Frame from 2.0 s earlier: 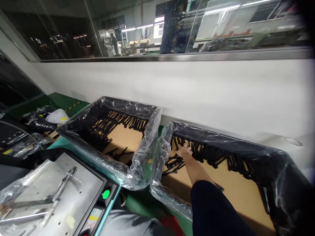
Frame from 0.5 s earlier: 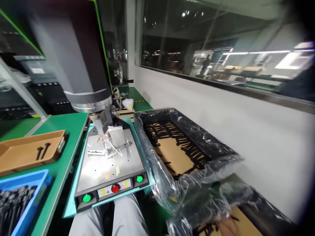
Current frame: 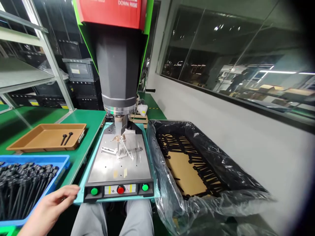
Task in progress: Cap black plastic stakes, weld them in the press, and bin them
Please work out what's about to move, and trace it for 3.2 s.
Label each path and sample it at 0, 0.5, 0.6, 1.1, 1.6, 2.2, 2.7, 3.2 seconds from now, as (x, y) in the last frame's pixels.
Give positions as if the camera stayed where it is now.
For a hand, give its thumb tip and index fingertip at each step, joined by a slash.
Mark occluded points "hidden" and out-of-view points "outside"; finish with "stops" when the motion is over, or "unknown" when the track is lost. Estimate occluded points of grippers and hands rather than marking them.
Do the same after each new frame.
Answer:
black plastic stake: hidden hidden outside (129, 235) (121, 204) (115, 193) (114, 192) (113, 195)
round black cap: hidden (127, 213) (124, 229) (121, 231) (113, 189) (113, 184) (113, 184) (112, 175)

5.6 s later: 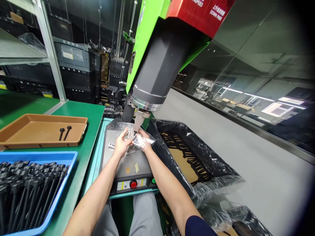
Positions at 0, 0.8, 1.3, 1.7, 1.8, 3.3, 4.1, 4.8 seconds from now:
left hand: (134, 139)/(128, 128) (134, 142)/(128, 131) (135, 144)/(130, 132) (136, 145)/(133, 134) (136, 145)/(132, 133) (108, 185)/(102, 171) (138, 161)/(137, 153) (144, 151)/(140, 139)

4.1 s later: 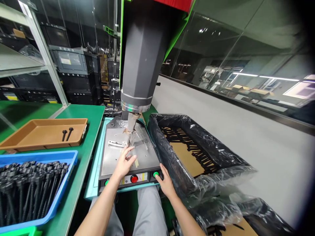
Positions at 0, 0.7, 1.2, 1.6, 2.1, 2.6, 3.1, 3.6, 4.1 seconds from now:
black plastic stake: (129, 139) (129, 139) (129, 139) (126, 134) (126, 132) (134, 166) (149, 176) (144, 176) (131, 182)
round black cap: hidden (131, 130) (131, 130) (134, 136) (137, 145) (141, 155) (145, 168) (138, 168) (127, 172)
left hand: (134, 156)/(134, 148) (140, 146)/(136, 135) (134, 141)/(136, 138) (134, 137)/(129, 128) (130, 136)/(124, 126) (129, 146)/(124, 134) (141, 178)/(141, 172) (137, 178)/(137, 176) (129, 183)/(127, 184)
right hand: (158, 174)/(160, 163) (136, 160)/(134, 156) (132, 153)/(131, 151) (132, 136)/(134, 128) (131, 130)/(131, 127) (141, 156)/(140, 153) (140, 171)/(144, 166) (139, 174)/(135, 173) (132, 180)/(131, 174)

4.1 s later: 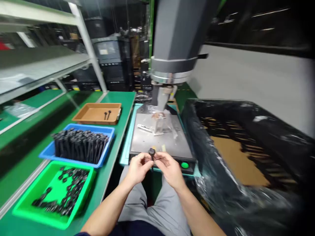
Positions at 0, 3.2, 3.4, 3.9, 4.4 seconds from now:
black plastic stake: hidden outside (176, 185) (172, 172) (175, 178)
round black cap: hidden (156, 169) (165, 168) (170, 167) (170, 161)
left hand: (153, 161)/(151, 162) (157, 174)/(156, 168) (166, 174)/(164, 167) (168, 169)/(168, 163) (167, 164)/(171, 160)
right hand: (156, 160)/(156, 155) (262, 235)/(245, 218) (178, 185)/(170, 181) (171, 173)/(166, 173) (173, 163)/(165, 158)

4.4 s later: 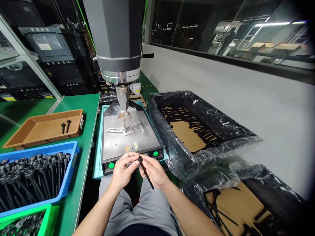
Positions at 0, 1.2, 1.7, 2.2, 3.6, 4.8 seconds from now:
black plastic stake: (146, 173) (119, 130) (114, 118) (112, 117) (117, 122) (117, 122)
round black cap: (140, 159) hidden hidden hidden (126, 115) (126, 115)
clear plastic film: (132, 122) (126, 119) (124, 119) (123, 119) (127, 121) (127, 121)
left hand: (138, 163)/(141, 157) (127, 126)/(125, 119) (125, 124)/(117, 114) (125, 125)/(117, 114) (117, 138)/(108, 127) (109, 165)/(103, 157)
right hand: (142, 160)/(136, 157) (127, 126)/(128, 122) (125, 117)/(126, 113) (123, 114)/(123, 113) (148, 144)/(145, 143) (157, 153)/(161, 144)

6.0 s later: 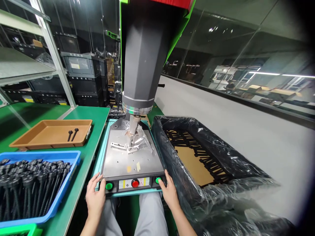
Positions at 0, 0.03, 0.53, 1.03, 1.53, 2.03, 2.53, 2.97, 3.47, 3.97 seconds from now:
black plastic stake: (131, 141) (131, 141) (131, 141) (131, 141) (128, 136) (124, 157) (139, 170) (143, 178) (138, 185) (23, 199)
round black cap: (134, 132) (134, 132) (134, 132) (134, 132) (134, 131) (136, 144) (142, 163) (141, 170) (134, 167) (33, 188)
left hand: (104, 178)/(104, 175) (106, 177)/(106, 173) (134, 152)/(133, 144) (136, 145)/(136, 140) (134, 142)/(135, 137) (133, 146)/(133, 141) (132, 168)/(132, 166) (139, 176)/(141, 174) (137, 181)/(138, 180) (39, 193)/(37, 190)

